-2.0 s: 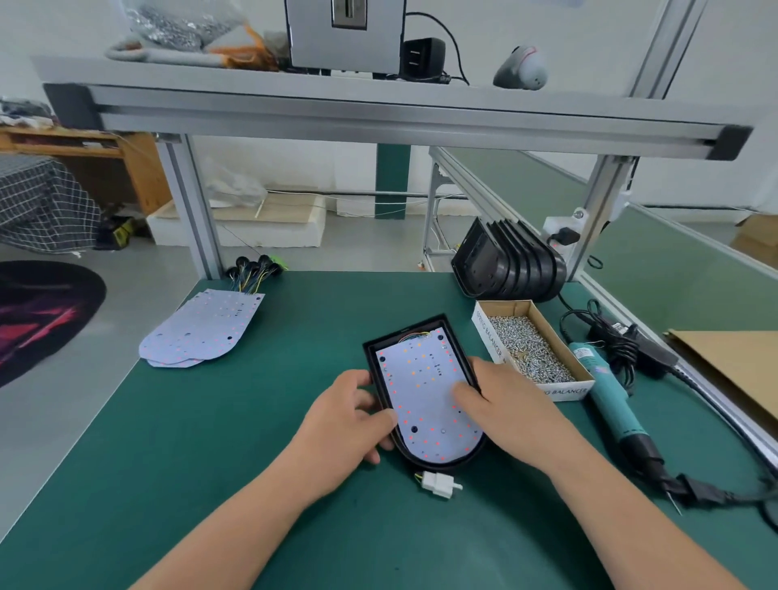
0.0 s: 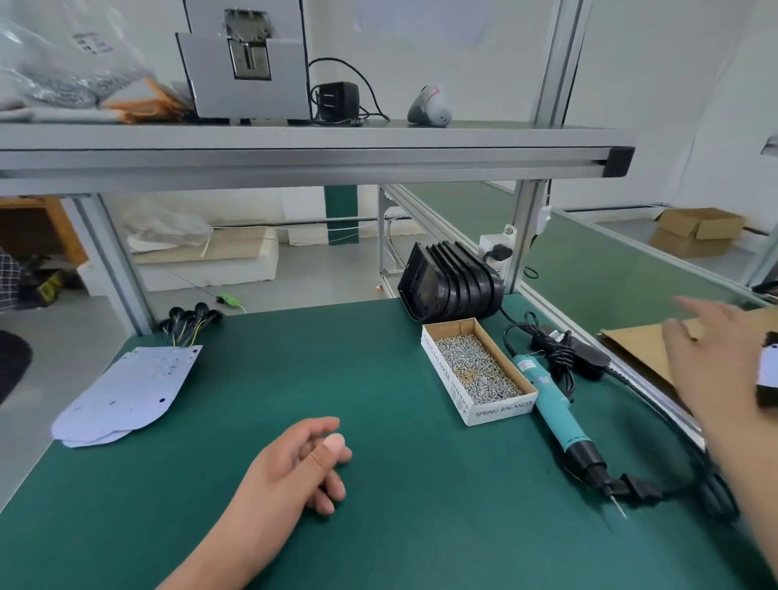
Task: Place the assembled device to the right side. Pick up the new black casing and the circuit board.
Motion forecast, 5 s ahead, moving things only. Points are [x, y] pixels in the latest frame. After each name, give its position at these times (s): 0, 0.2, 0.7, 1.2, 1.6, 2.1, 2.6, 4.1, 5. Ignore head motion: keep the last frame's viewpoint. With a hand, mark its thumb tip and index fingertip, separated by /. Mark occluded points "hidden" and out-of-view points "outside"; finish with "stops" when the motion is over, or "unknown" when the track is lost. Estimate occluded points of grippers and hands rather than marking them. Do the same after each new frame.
black plastic casing: [421, 283] [421, 283] [411, 284] [378, 288] [332, 397] [333, 421] [317, 437] [330, 445] [330, 445]
white LED circuit board with black cable: [128, 391] [128, 391] [128, 391] [128, 391] [128, 391] [140, 385] [225, 388] [289, 375] [267, 375]
left hand: [333, 438]/[339, 422] [334, 438]/[341, 424] [329, 438]/[337, 422] [315, 425]/[321, 414] [172, 401]/[167, 389] [135, 405]/[86, 398] [189, 407]/[199, 384] [279, 383]/[301, 367] [257, 385]/[270, 385]
right hand: [677, 326]/[676, 306] [530, 303]/[521, 291] [448, 300]/[440, 303] [413, 315]/[410, 312] [380, 448]/[374, 440] [389, 493]/[384, 481] [362, 495]/[362, 473] [325, 390]/[341, 397] [429, 329]/[421, 320]

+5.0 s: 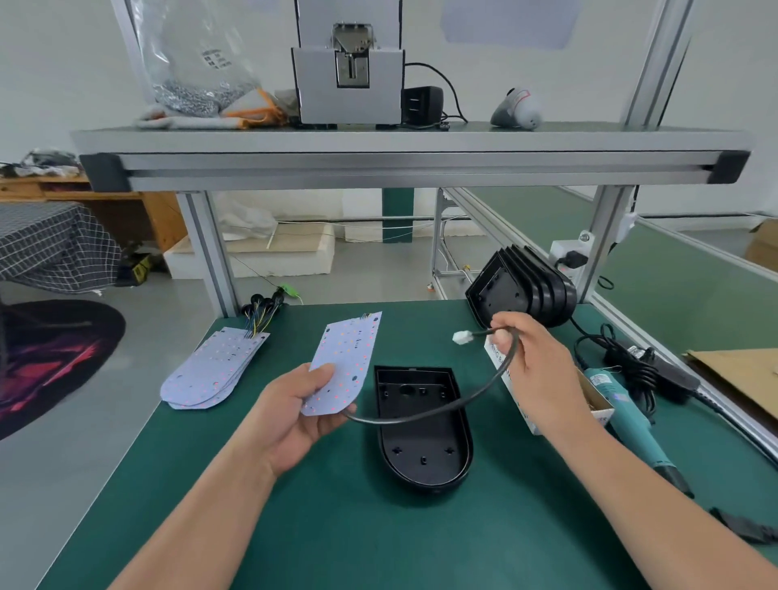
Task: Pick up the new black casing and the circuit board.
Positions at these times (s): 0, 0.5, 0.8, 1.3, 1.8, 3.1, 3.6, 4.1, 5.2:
black plastic casing: [421, 426] [421, 426] [421, 426] [421, 426] [437, 434] [460, 458] [459, 465] [456, 465] [472, 425]
white LED circuit board with black cable: [343, 364] [367, 374] [370, 375] [369, 377] [370, 371] [410, 377] [424, 372] [441, 368] [488, 340]
left hand: [333, 372]/[344, 373] [352, 380]/[362, 374] [353, 381]/[364, 374] [354, 382]/[365, 373] [353, 378]/[363, 366] [389, 373]/[394, 368] [378, 385]/[410, 374] [385, 419]/[398, 372] [430, 421]/[441, 416]
right hand: [501, 334]/[493, 324] [462, 357]/[451, 362] [444, 361]/[441, 349] [458, 364]/[446, 360] [444, 368]/[434, 363] [425, 362]/[407, 356] [446, 369]/[428, 363] [460, 366]/[463, 375] [499, 349]/[478, 353]

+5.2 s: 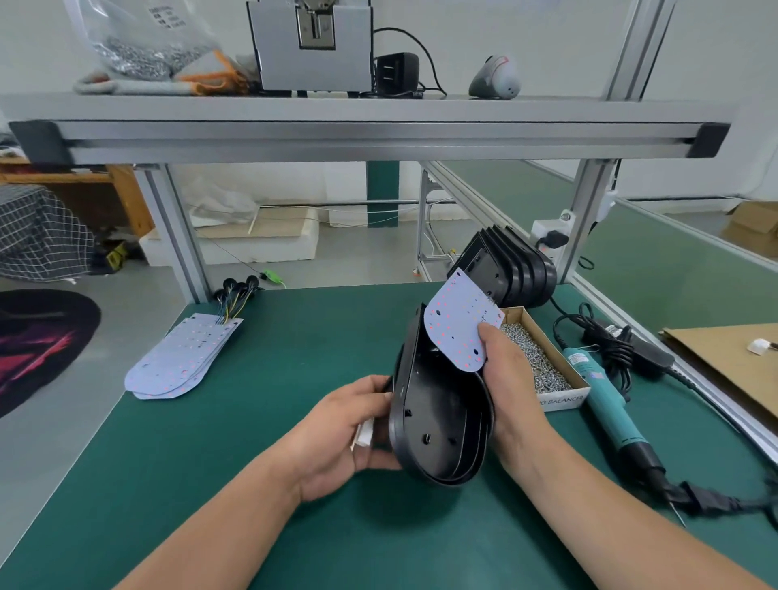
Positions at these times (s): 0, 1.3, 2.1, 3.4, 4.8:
black plastic casing: [440, 408] [432, 414] [457, 420] [448, 416] [414, 447]
white LED circuit board with black cable: [463, 320] [451, 340] [467, 341] [468, 335] [440, 368]
left hand: [404, 404]/[417, 399] [368, 376]/[366, 383] [338, 375]/[331, 387] [346, 398]/[386, 383] [361, 397]/[392, 394]
right hand: [477, 329]/[455, 335] [469, 334]/[459, 339] [478, 329]/[459, 330] [480, 327]/[459, 324] [454, 348]/[428, 344]

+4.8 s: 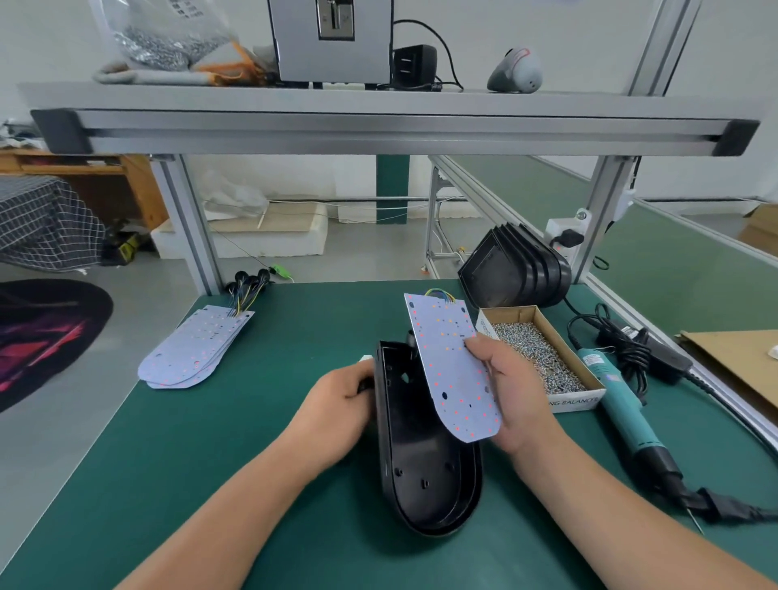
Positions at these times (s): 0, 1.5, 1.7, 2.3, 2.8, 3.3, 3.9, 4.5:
black plastic casing: [424, 444] [368, 392] [362, 394] [371, 388] [373, 400] [379, 398] stops
white LED circuit board with black cable: [452, 365] [453, 439] [439, 443] [450, 451] stops
left hand: [371, 392]/[403, 391] [336, 346]/[352, 338] [335, 350]/[351, 343] [337, 346]/[345, 338] [347, 367]/[353, 351] [354, 350]/[363, 337] [363, 358]/[372, 335] [364, 366]/[372, 340]
right hand: [467, 345]/[441, 340] [368, 333]/[368, 312] [358, 340]/[359, 323] [364, 347]/[349, 326] [368, 352]/[352, 342] [367, 349]/[368, 341] [375, 350]/[382, 351] [371, 356]/[367, 365]

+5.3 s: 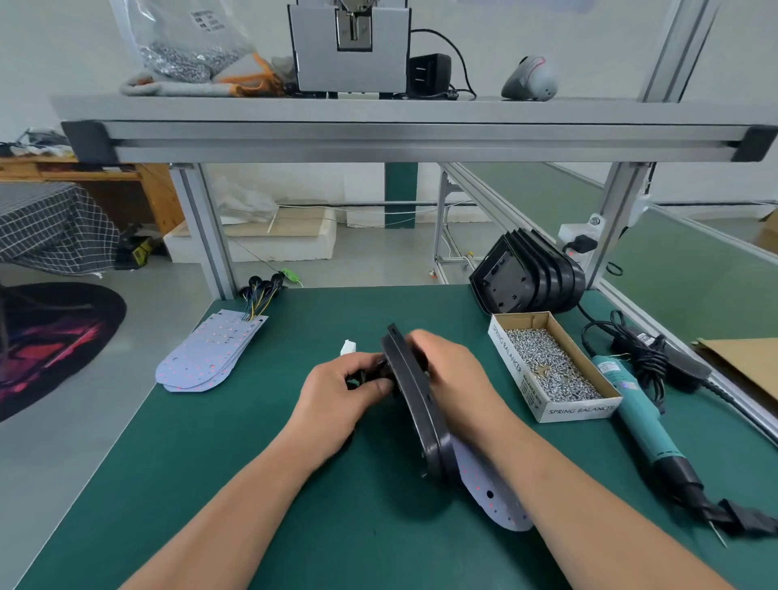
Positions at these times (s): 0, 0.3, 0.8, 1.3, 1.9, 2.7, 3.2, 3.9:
black plastic casing: [419, 404] [418, 419] [393, 418] [417, 404] [412, 409] [403, 403] [419, 400] [417, 411]
white LED circuit board with black cable: [487, 479] [482, 467] [484, 464] [480, 433] [498, 445] [460, 404] [422, 391] [416, 410]
left hand: [389, 382]/[395, 362] [388, 388]/[405, 366] [379, 375]/[392, 368] [364, 363]/[366, 332] [385, 376]/[362, 406] [375, 392]/[400, 343] [374, 394]/[396, 347] [404, 372]/[388, 351]
right hand: [396, 364]/[401, 364] [406, 361]/[397, 355] [423, 343]/[418, 355] [441, 332]/[432, 342] [447, 344]/[441, 346] [474, 362]/[460, 333] [453, 351]/[450, 320] [465, 317]/[452, 321]

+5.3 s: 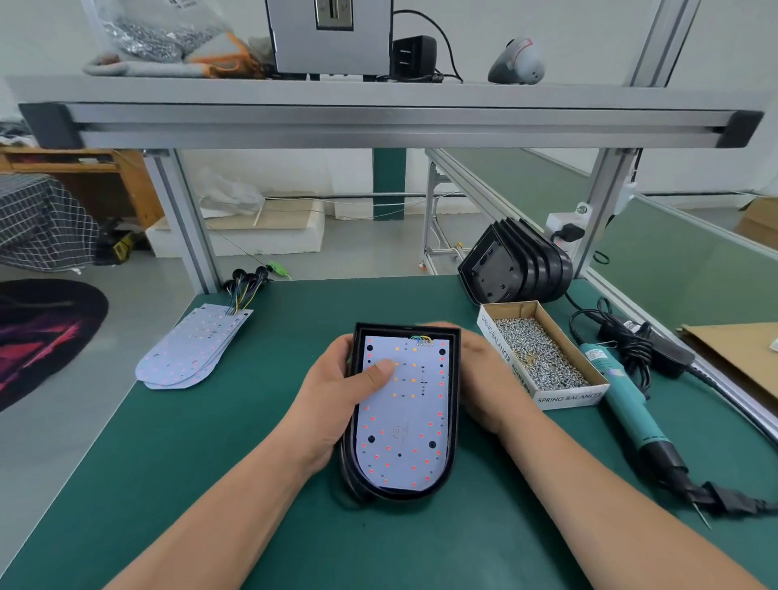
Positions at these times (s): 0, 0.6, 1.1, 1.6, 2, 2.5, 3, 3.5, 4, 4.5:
black plastic casing: [404, 411] [401, 410] [412, 387] [419, 381] [447, 399] [452, 373] [448, 354] [432, 413] [442, 426] [450, 429]
white LED circuit board with black cable: [402, 411] [400, 410] [412, 389] [418, 382] [445, 402] [450, 375] [444, 357] [431, 415] [438, 429] [446, 432]
left hand: [389, 365]/[383, 348] [384, 362]/[378, 352] [403, 391]/[396, 355] [403, 386]/[400, 359] [366, 361]/[377, 350] [400, 479]/[398, 412] [417, 464]/[389, 433] [369, 409]/[331, 408] [408, 405]/[414, 375] [418, 398]/[423, 375]
right hand: [427, 347]/[404, 340] [424, 354]/[420, 334] [424, 355]/[431, 334] [432, 350]/[434, 325] [450, 366]/[440, 353] [462, 342]/[461, 320] [463, 333]/[460, 316] [435, 379]/[437, 353] [439, 394]/[446, 363] [610, 397]/[636, 388]

